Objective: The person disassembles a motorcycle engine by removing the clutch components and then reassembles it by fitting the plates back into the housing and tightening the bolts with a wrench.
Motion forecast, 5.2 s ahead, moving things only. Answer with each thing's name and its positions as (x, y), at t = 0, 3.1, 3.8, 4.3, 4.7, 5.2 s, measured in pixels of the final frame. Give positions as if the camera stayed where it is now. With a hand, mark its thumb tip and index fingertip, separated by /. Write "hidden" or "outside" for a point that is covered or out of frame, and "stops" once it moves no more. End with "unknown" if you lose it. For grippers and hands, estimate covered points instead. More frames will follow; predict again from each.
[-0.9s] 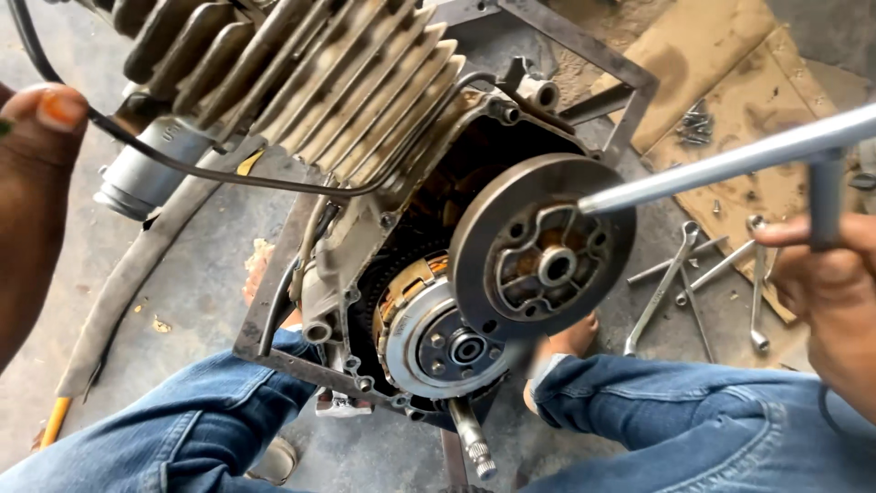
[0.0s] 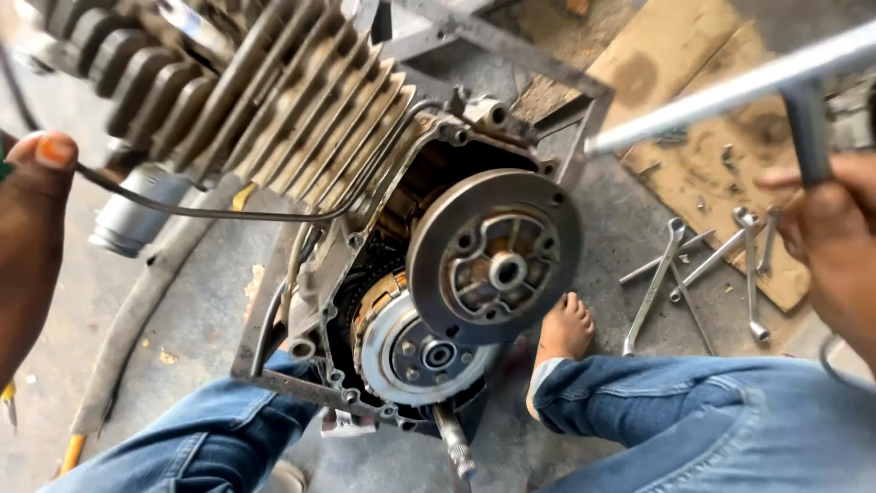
large T-handle socket wrench: (753, 85) hidden (558, 330) (558, 330) (558, 330) hidden
small steel bolt: hidden hidden (456, 332) (451, 352) hidden hidden
right hand: (807, 202)/(762, 187) (459, 412)/(452, 383) (467, 350)/(459, 325) (452, 366)/(452, 349) (435, 357)/(468, 356) (413, 333)/(447, 331)

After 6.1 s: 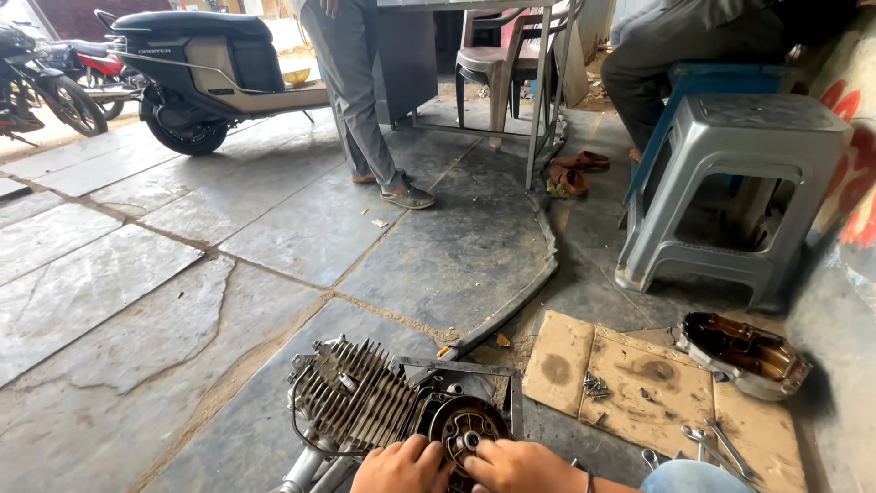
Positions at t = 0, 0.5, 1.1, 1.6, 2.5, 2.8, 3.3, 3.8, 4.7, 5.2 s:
left hand: (448, 470)/(435, 456) (448, 471)/(435, 457) (455, 476)/(444, 462) outside/(480, 491) outside/(465, 470) outside/(471, 457) outside/(462, 448) outside/(469, 442) outside/(467, 448) outside/(471, 455)
right hand: (476, 489)/(487, 464) (482, 492)/(486, 465) (477, 491)/(482, 465) (511, 485)/(497, 472) (489, 491)/(493, 466) (484, 489)/(485, 466) (485, 490)/(485, 463) (507, 489)/(476, 462) (488, 481)/(485, 464) (491, 481)/(489, 459)

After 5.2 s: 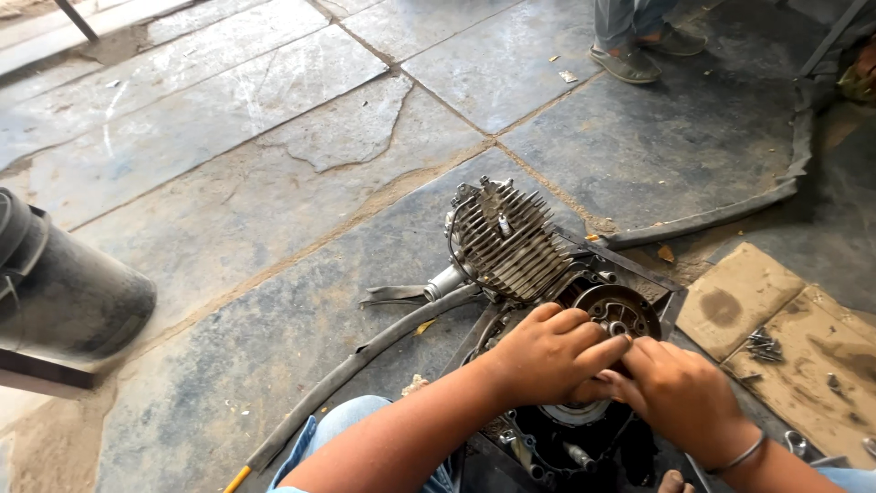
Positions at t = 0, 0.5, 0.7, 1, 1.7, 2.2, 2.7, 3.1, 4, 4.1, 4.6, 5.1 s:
left hand: (617, 391)/(621, 340) (614, 407)/(617, 352) (614, 402)/(616, 349) (613, 404)/(619, 353) (612, 409)/(622, 355) (604, 400)/(613, 348) (601, 401)/(613, 354) (605, 375)/(609, 327) (574, 306)/(563, 294) (574, 304)/(564, 300) (571, 316)/(552, 314) (570, 322)/(554, 316)
right hand: (613, 370)/(621, 352) (614, 369)/(613, 348) (611, 371)/(615, 357) (614, 366)/(615, 352) (612, 365)/(613, 347) (611, 359)/(607, 341) (613, 361)/(608, 339) (606, 360)/(615, 352) (606, 370)/(603, 355) (604, 367)/(604, 356) (614, 368)/(611, 352) (619, 378)/(605, 362)

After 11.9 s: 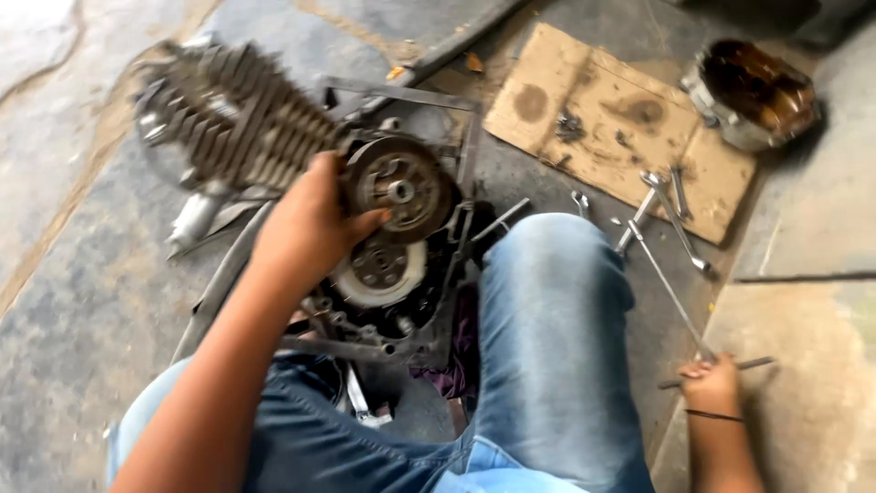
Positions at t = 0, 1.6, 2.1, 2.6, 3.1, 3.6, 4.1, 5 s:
thin T-handle socket wrench: (684, 315) (621, 246) (621, 246) (621, 246) hidden hidden hidden hidden
round dark clutch rotor: (398, 189) hidden hidden (383, 229) (375, 198) stops
small steel bolt: hidden (633, 148) (640, 148) (606, 121) (533, 149) (414, 194) (408, 195) (404, 202)
right hand: (732, 344)/(712, 353) (629, 161)/(648, 149) (632, 155)/(642, 145) (613, 118)/(610, 116) (427, 173)/(428, 166) (421, 202)/(414, 191) (411, 212)/(409, 189) (407, 207)/(401, 187)

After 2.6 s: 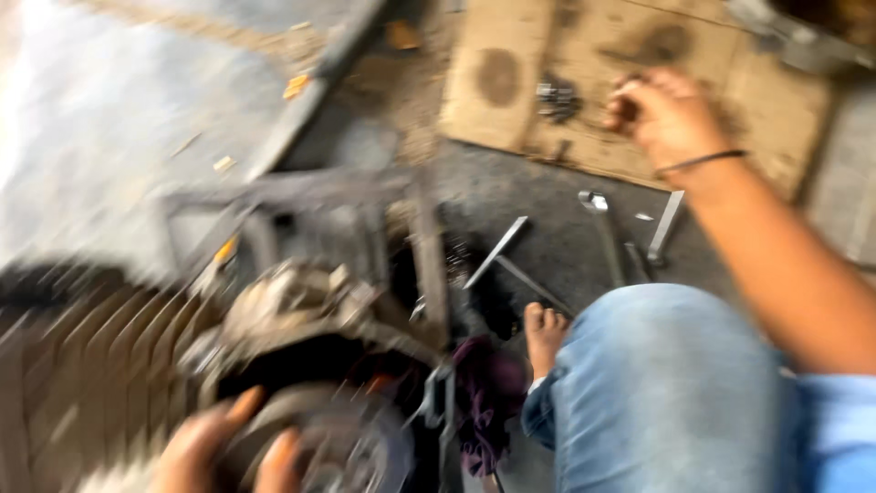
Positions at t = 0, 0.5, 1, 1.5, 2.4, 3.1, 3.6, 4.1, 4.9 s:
round dark clutch rotor: (322, 452) outside outside outside outside outside (295, 492) (295, 479) (293, 449)
small steel bolt: (619, 93) (522, 224) (342, 468) outside (330, 489) hidden hidden hidden hidden
left hand: (281, 434)/(229, 417) outside/(169, 453) outside/(174, 452) outside/(166, 465) outside/(184, 436) outside/(176, 465) outside/(193, 448) outside/(188, 434) (264, 460)/(186, 402)
right hand: (630, 88)/(624, 85) (346, 486)/(345, 450) (358, 489)/(339, 472) outside outside/(310, 490) (347, 432)/(361, 399) outside/(325, 489) outside/(345, 492) (341, 477)/(344, 452)

